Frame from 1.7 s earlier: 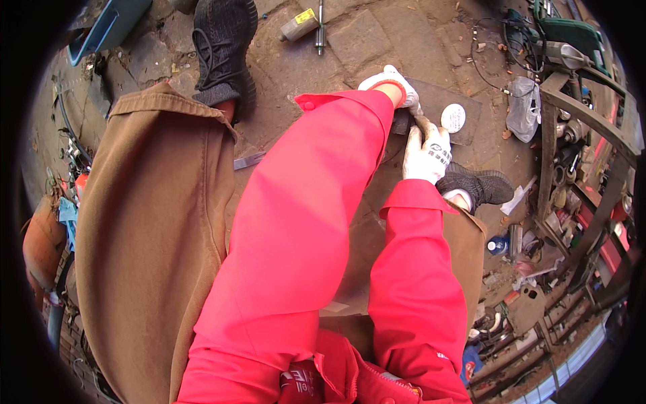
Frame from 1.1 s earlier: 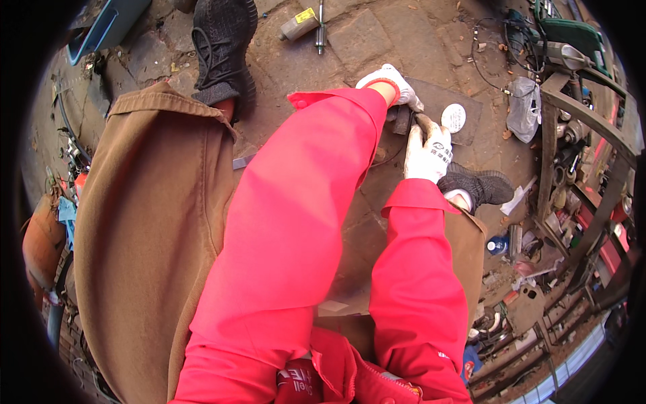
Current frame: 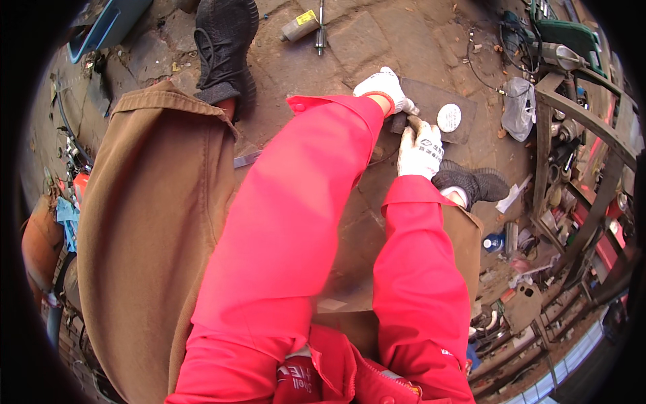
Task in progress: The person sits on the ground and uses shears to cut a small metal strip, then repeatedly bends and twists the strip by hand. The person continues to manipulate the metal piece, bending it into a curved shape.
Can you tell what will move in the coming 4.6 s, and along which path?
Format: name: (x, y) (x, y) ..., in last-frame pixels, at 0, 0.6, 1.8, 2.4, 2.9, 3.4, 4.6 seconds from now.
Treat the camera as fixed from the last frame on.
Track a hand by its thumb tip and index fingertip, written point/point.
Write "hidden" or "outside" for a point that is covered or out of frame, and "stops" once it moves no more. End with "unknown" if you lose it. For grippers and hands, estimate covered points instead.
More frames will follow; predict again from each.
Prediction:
right hand: (409, 128)/(412, 118) (408, 130)/(413, 119) (407, 135)/(411, 125) (406, 141)/(409, 130) (405, 140)/(409, 129) (405, 141)/(410, 131) (399, 154)/(404, 144)

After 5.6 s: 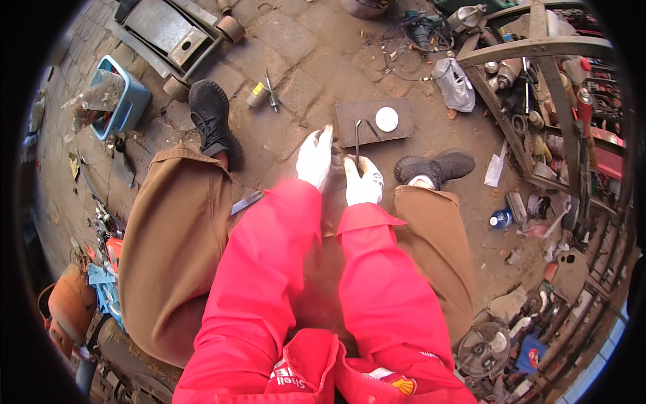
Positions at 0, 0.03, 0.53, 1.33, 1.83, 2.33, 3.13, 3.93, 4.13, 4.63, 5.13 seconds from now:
thin black bendable strip with split tip: (357, 151) (357, 152) (385, 278) (328, 288) (320, 286) hidden hidden (366, 285) (375, 311) (370, 326) (366, 342)
left hand: (329, 124)/(331, 133) (331, 125)/(335, 134) (357, 275)/(360, 261) (310, 302)/(320, 282) (314, 300)/(324, 284) (319, 317)/(329, 308) (319, 280)/(325, 261) (343, 321)/(341, 285) (347, 340)/(355, 307) (334, 342)/(354, 320) (346, 347)/(353, 332)
right hand: (348, 160)/(354, 159) (348, 162)/(354, 160) (395, 289)/(371, 267) (319, 302)/(331, 266) (334, 294)/(313, 276) (347, 317)/(336, 320) (342, 272)/(331, 260) (383, 294)/(391, 256) (406, 309)/(393, 283) (418, 338)/(406, 302) (383, 373)/(382, 332)

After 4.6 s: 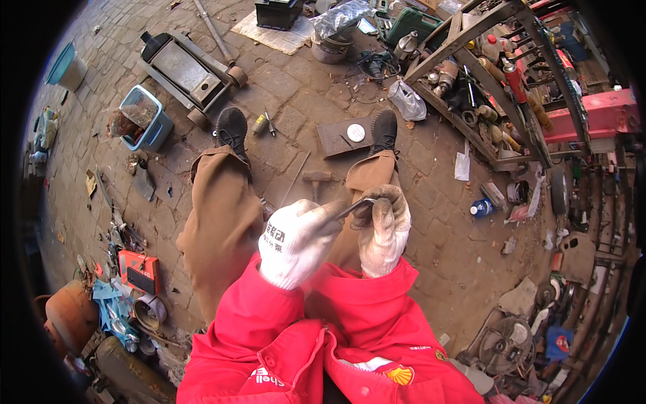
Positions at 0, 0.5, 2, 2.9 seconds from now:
thin black bendable strip with split tip: (350, 209) (349, 221) (329, 207) (367, 196)
left hand: (327, 232)/(338, 205) (337, 236)/(342, 229) (317, 220)/(317, 201) (296, 214)/(300, 200)
right hand: (384, 202)/(373, 196) (365, 229)/(358, 208) (332, 216)/(335, 203) (310, 229)/(311, 210)

